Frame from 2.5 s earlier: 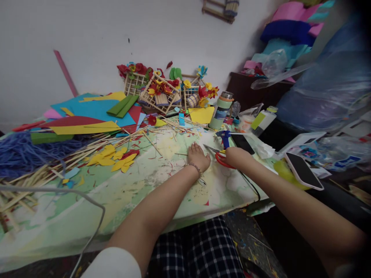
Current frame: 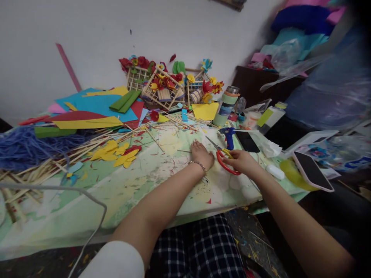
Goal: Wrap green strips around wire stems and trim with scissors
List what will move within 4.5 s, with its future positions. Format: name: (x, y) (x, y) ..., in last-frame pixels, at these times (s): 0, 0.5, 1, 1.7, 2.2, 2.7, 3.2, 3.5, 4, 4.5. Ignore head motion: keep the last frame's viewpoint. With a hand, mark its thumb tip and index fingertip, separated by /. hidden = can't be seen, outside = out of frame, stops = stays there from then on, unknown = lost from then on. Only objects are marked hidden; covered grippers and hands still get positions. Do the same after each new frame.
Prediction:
red and yellow handled scissors: (223, 156) (183, 136) stops
right hand: (221, 158)/(225, 158) (187, 137)/(185, 130) (205, 137)/(204, 136) (209, 140)/(207, 140) (209, 140)/(207, 140) (206, 142)/(205, 141) (205, 141)/(208, 140) (203, 142)/(206, 139) (204, 142)/(206, 139) (217, 136)/(215, 140)

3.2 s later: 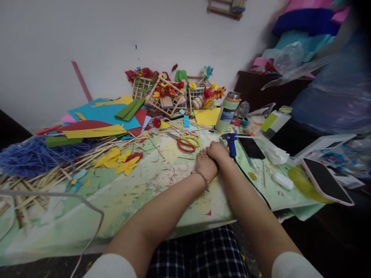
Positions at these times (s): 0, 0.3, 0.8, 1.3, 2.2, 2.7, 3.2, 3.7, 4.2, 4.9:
blue hot glue gun: (231, 141) (231, 141) (231, 141) (231, 141) (259, 132) (263, 135) (264, 133) (264, 133) (262, 134) (249, 137)
left hand: (213, 161)/(208, 151) (213, 162)/(209, 152) (215, 163)/(211, 154) (216, 161)/(209, 152) (217, 160)/(209, 153) (218, 135)/(219, 133) (223, 136)/(221, 135) (224, 137)/(221, 136) (224, 136)/(222, 136) (218, 127)/(218, 125)
right hand: (207, 148)/(210, 146) (205, 148)/(208, 145) (205, 149)/(208, 145) (218, 142)/(217, 147) (255, 135)/(249, 138) (256, 136)/(251, 140) (256, 135)/(253, 140) (256, 135)/(254, 140) (254, 134)/(252, 140) (242, 138)/(239, 141)

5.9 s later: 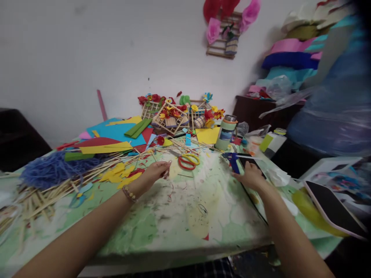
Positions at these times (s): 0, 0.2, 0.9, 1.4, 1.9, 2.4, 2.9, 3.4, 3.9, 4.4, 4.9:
small thin green stem piece: (171, 161) (165, 167) (168, 174) (174, 173) stops
left hand: (173, 162)/(167, 173) (169, 167)/(166, 174) (170, 169)/(171, 180) (172, 171)/(172, 186) (173, 173)/(171, 185) (176, 176)/(172, 188) (174, 172)/(172, 186) (172, 171)/(171, 186) (173, 172)/(173, 186) (175, 173)/(173, 186) (172, 169)/(173, 187)
right hand: (233, 170)/(246, 163) (223, 178)/(228, 177) (168, 181)/(171, 184) (175, 176)/(176, 183) (176, 176)/(176, 182) (175, 177)/(176, 183) (172, 181)/(174, 186) (173, 184)/(174, 186) (174, 183)/(175, 186) (172, 181)/(175, 185) (175, 176)/(182, 183)

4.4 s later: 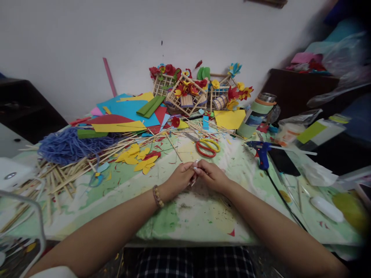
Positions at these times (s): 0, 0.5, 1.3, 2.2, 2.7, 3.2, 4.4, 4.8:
red and yellow handled scissors: (203, 145) (203, 145) (203, 145) (203, 145) (203, 145) (205, 146) (197, 163) (192, 167)
small thin green stem piece: (196, 163) (197, 162) (197, 162) (197, 163) (197, 162) (197, 162) (176, 142) (174, 141)
left hand: (200, 163)/(196, 176) (196, 157)/(196, 177) (198, 159)/(198, 179) (201, 166)/(197, 173) (198, 163)/(194, 174) (198, 161)/(195, 168) (177, 143)/(179, 153) (174, 142)/(176, 151)
right hand: (195, 170)/(197, 174) (198, 165)/(205, 173) (210, 151)/(213, 165) (196, 168)/(198, 176) (201, 159)/(201, 163) (210, 154)/(212, 145) (196, 175)/(194, 164) (197, 183)/(192, 173)

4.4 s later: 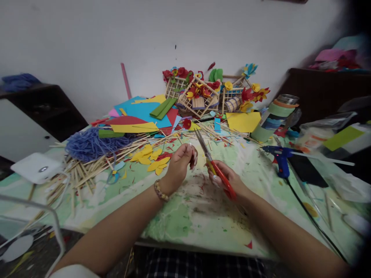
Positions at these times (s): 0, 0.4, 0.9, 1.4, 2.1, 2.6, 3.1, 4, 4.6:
red and yellow handled scissors: (213, 167) (209, 172) (209, 172) (209, 174) (210, 173) (208, 173) (208, 174) (211, 173) (211, 175)
small thin green stem piece: (191, 145) (189, 143) (185, 141) (185, 141) (183, 141) (181, 139) (180, 138) (181, 136) (185, 139)
left hand: (193, 145)/(194, 156) (190, 145)/(191, 154) (187, 144)/(188, 153) (188, 146)/(189, 155) (186, 145)/(187, 154) (183, 143)/(183, 153) (182, 142)/(181, 153) (182, 139)/(186, 135) (187, 139)/(187, 139)
right hand: (212, 179)/(208, 168) (214, 188)/(207, 176) (207, 182)/(206, 179) (207, 182)/(207, 180) (208, 183)/(208, 182) (206, 184)/(207, 181) (205, 186)/(208, 181) (205, 186)/(212, 178) (206, 188)/(211, 180)

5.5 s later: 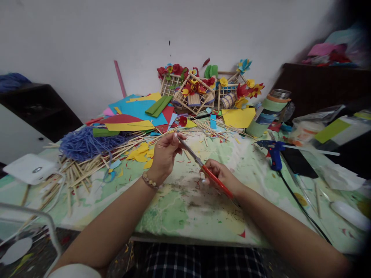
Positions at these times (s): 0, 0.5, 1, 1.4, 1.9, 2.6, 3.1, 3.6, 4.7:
red and yellow handled scissors: (205, 168) (204, 168) (205, 168) (204, 168) (204, 168) (204, 168) (206, 167) (212, 162) (224, 153)
small thin green stem piece: (177, 135) (178, 134) (177, 134) (178, 134) (177, 134) (176, 135) (178, 135) (177, 138) (212, 176)
left hand: (178, 135)/(181, 138) (180, 136)/(181, 138) (180, 136)/(180, 137) (179, 136)/(181, 137) (180, 136)/(182, 138) (179, 136)/(180, 137) (180, 136)/(180, 137) (178, 133)/(175, 141) (213, 177)/(197, 188)
right hand: (201, 183)/(208, 174) (204, 178)/(204, 177) (208, 177)/(204, 176) (206, 177)/(204, 176) (206, 179)/(204, 176) (200, 180)/(207, 173) (204, 179)/(206, 174) unknown

